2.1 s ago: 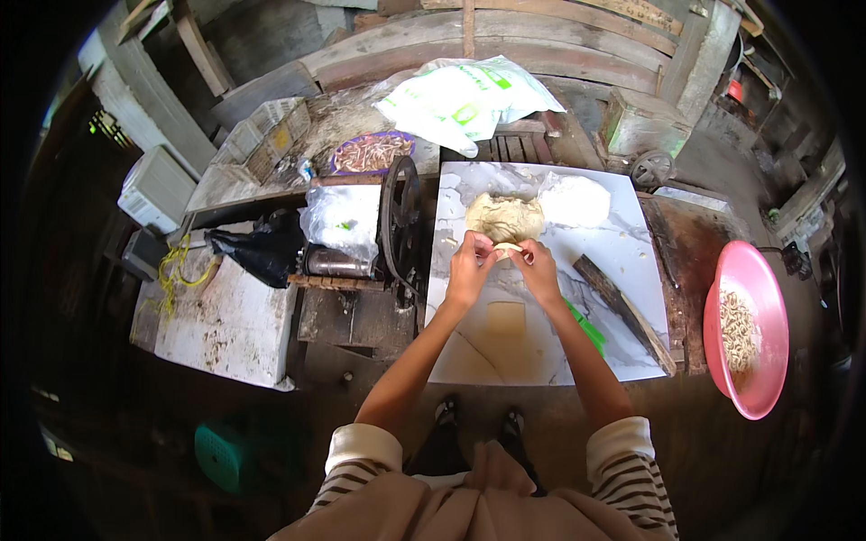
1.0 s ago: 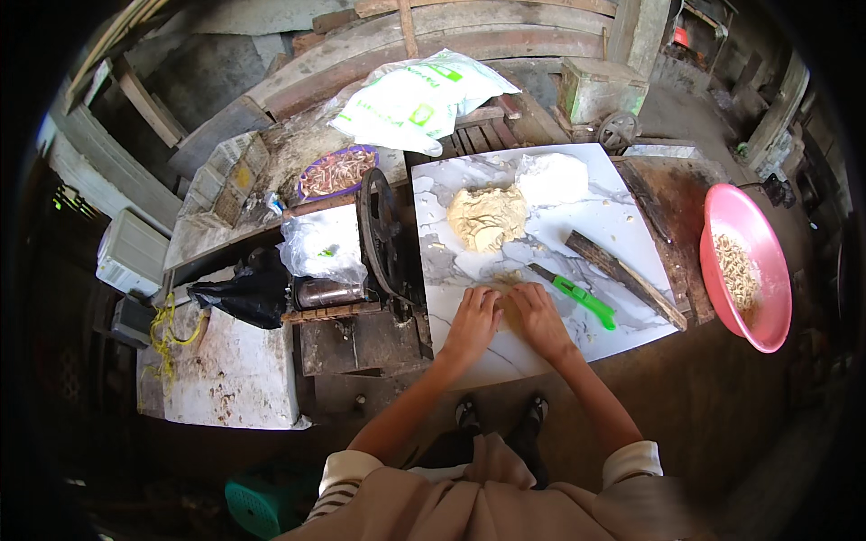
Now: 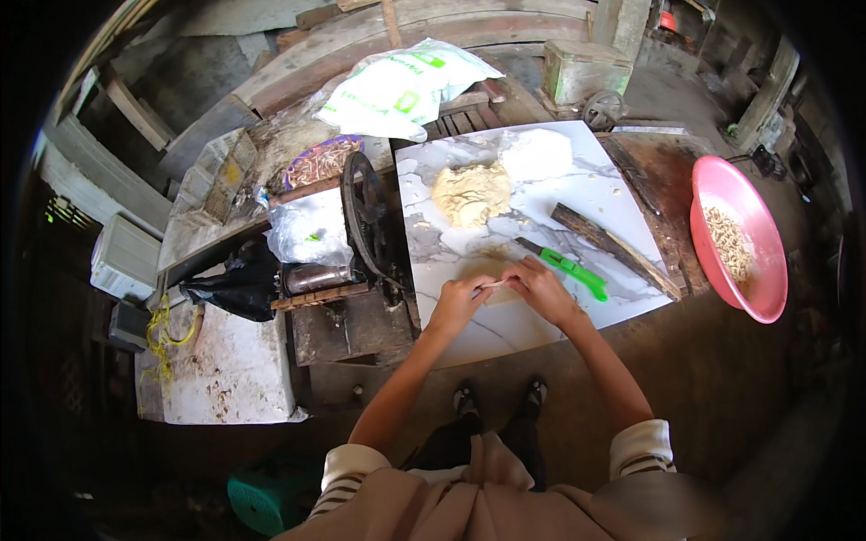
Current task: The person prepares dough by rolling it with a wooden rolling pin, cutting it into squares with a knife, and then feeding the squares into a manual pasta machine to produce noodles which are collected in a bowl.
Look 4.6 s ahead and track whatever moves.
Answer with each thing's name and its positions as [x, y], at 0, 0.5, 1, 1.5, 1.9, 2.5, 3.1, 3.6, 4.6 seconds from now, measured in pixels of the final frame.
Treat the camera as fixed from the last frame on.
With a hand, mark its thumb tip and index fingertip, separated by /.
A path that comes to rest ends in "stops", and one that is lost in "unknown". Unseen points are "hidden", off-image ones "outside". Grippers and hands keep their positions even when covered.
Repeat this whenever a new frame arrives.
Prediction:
square dough sheet: [499, 291] [536, 304] [727, 331] [778, 307] [784, 252] [775, 159] [767, 154] stops
noodle cutter crank handle: hidden hidden [815, 209] [815, 209] [815, 209] [809, 197] [803, 198] [801, 198] [797, 149]
left hand: [494, 291]/[491, 282] [533, 290]/[534, 285] [732, 310]/[726, 309] [785, 293]/[778, 290] [788, 241]/[784, 238] [779, 157]/[774, 148] [768, 149]/[764, 141] [762, 151]/[761, 141] [777, 138]/[773, 131]
right hand: [510, 284]/[510, 278] [551, 293]/[547, 285] [746, 336]/[739, 326] [789, 305]/[785, 299] [791, 244]/[790, 239] [794, 179]/[792, 176] [791, 186]/[792, 192] [789, 186]/[791, 197] [785, 129]/[782, 138]

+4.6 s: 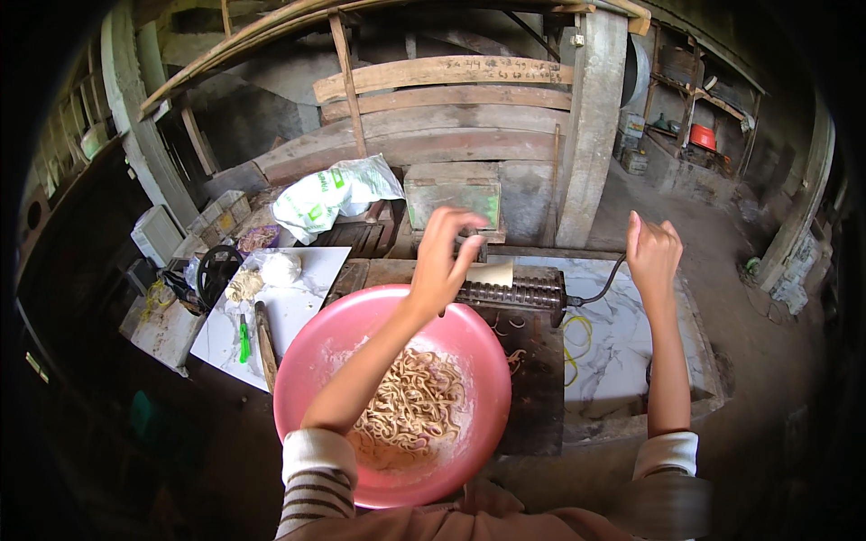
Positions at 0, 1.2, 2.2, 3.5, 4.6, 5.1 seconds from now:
noodle cutter crank handle: [647, 249] [594, 333] [663, 273] [621, 372] [658, 287] [658, 287]
handful of cut noodles: hidden hidden [491, 311] [485, 305] [416, 363] [378, 355]
left hand: [480, 235]/[477, 224] [448, 301]/[466, 295] [466, 292]/[481, 279] [456, 287]/[470, 273] [405, 350]/[408, 349] [356, 332]/[376, 333]
right hand: [633, 214]/[636, 237] [586, 313]/[586, 332] [649, 238]/[656, 263] [610, 352]/[612, 373] [525, 364]/[529, 351] [402, 362]/[401, 353]

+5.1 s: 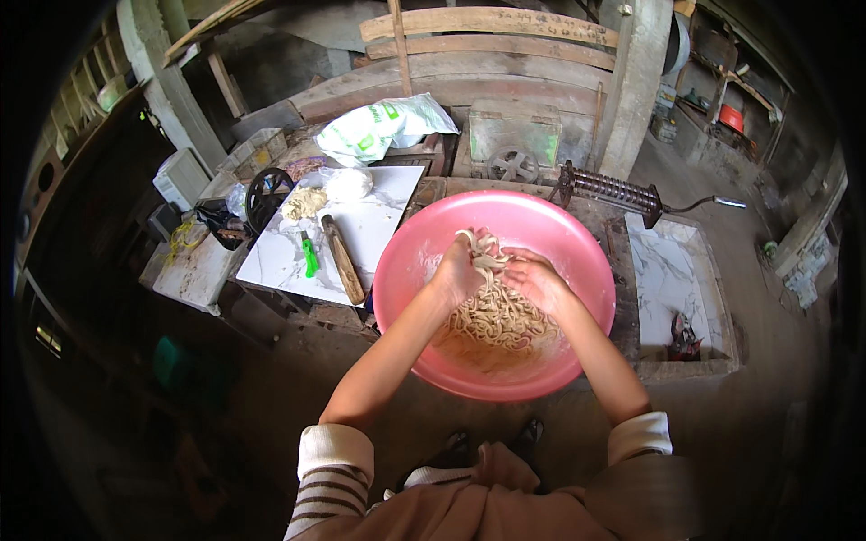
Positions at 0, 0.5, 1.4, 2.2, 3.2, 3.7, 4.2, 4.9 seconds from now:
small dough ball: hidden hidden hidden hidden hidden hidden [319, 201] [335, 184]
left hand: [466, 228]/[486, 230] [474, 244]/[475, 232] [425, 273]/[423, 271] [325, 516]/[333, 517] [230, 273]/[241, 278] [312, 217]/[307, 204] [315, 220]/[319, 204] [319, 219]/[322, 205]
right hand: [508, 260]/[503, 253] [509, 244]/[507, 238] [562, 278]/[559, 269] [468, 423]/[468, 428] [267, 294]/[265, 298] [305, 204]/[315, 190] [314, 207]/[320, 200] [329, 181]/[335, 180]

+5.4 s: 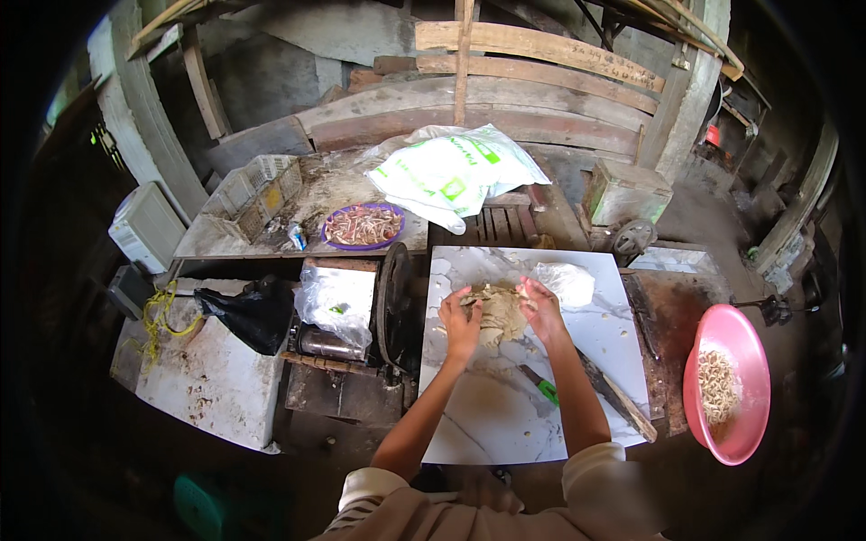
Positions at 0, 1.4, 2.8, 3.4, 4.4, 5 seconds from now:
small dough ball: [525, 293] hidden hidden [538, 361] [532, 411] [513, 411]
left hand: [480, 305]/[466, 290] [484, 285]/[484, 269] [503, 365]/[497, 345] [435, 375]/[428, 346] [528, 343]/[528, 317] [496, 334]/[511, 331]
right hand: [531, 277]/[526, 284] [540, 326]/[529, 315] [565, 380]/[548, 369] [553, 324]/[540, 349] [565, 392]/[548, 346] [538, 411]/[518, 372]

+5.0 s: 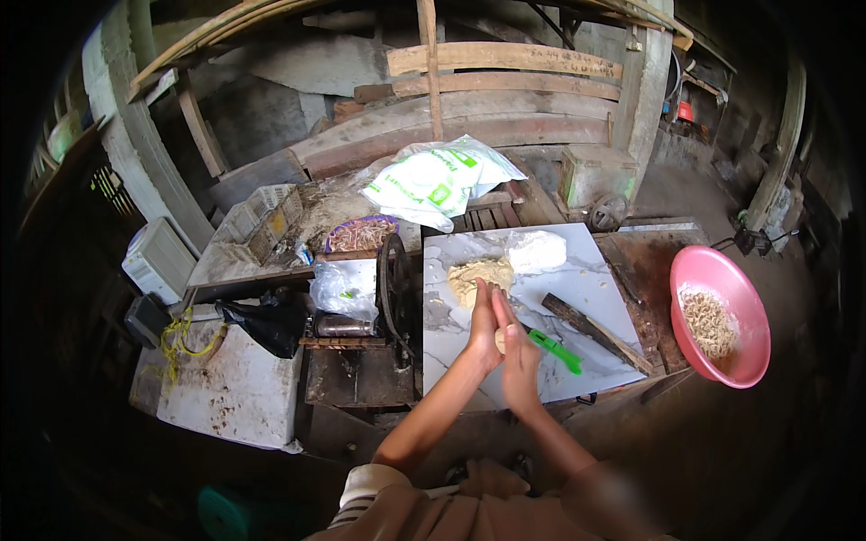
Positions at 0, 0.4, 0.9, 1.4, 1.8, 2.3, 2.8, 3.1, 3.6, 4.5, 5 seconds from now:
small dough ball: [501, 341] [507, 342] [514, 344] [519, 364] [523, 377] [486, 354] [489, 353] hidden hidden hidden [484, 356]
wooden rolling pin: [598, 333] [598, 333] [598, 333] [598, 333] [598, 333] [598, 333] [598, 333] [598, 333] [598, 333] [576, 327] [542, 347]
left hand: [475, 275]/[493, 284] [464, 288]/[488, 288] [419, 319]/[436, 307] [523, 330]/[535, 326] [488, 352]/[489, 349] [493, 359]/[481, 343] [472, 344]/[464, 332] [477, 332]/[459, 314] [481, 340]/[464, 317] [517, 353]/[510, 328] [489, 367]/[479, 347]
right hand: [515, 323]/[495, 298] [501, 307]/[484, 290] [520, 311]/[517, 336] [537, 318]/[541, 303] [522, 384]/[519, 374] [503, 337]/[494, 330] [506, 344]/[501, 326] [489, 342]/[508, 317] [493, 347]/[511, 323] [569, 342]/[579, 313] [527, 353]/[536, 328]

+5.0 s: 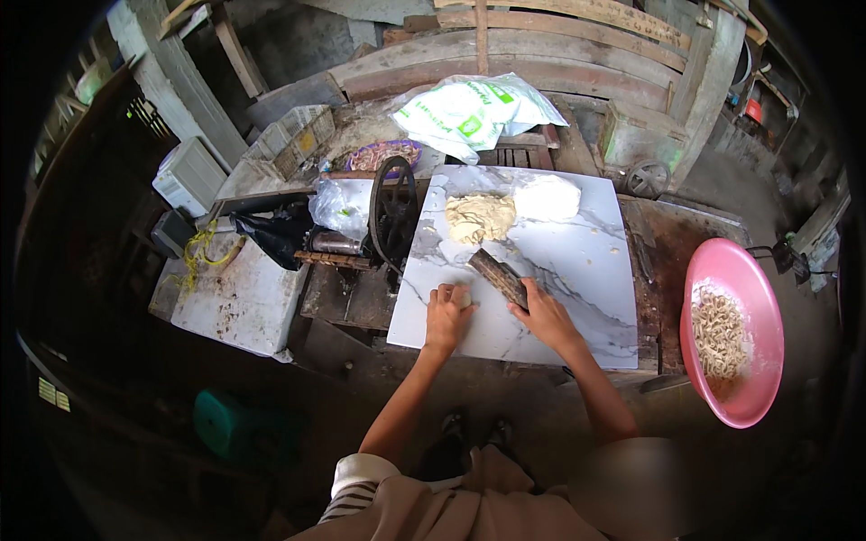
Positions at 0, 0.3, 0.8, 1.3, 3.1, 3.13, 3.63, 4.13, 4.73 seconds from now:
wooden rolling pin: [525, 300] [512, 296] [488, 304] [490, 307] [501, 310] stops
green utility knife: [537, 304] [537, 304] [537, 304] [537, 304] [537, 304] [537, 304] [530, 291] [585, 279] [614, 264]
left hand: [471, 309]/[464, 286] [486, 329]/[472, 294] [432, 282]/[432, 270] [448, 261]/[445, 238] [471, 292]/[448, 262] [471, 297]/[451, 266] [511, 288]/[515, 270] [573, 290]/[581, 272] [561, 277]/[569, 249]
right hand: [509, 303]/[526, 279] [495, 299]/[515, 278] [470, 303]/[490, 287] [466, 297]/[486, 292] [481, 297]/[492, 284] [482, 298]/[493, 284] [539, 306]/[550, 293] [585, 292]/[592, 280] [566, 281]/[573, 263]

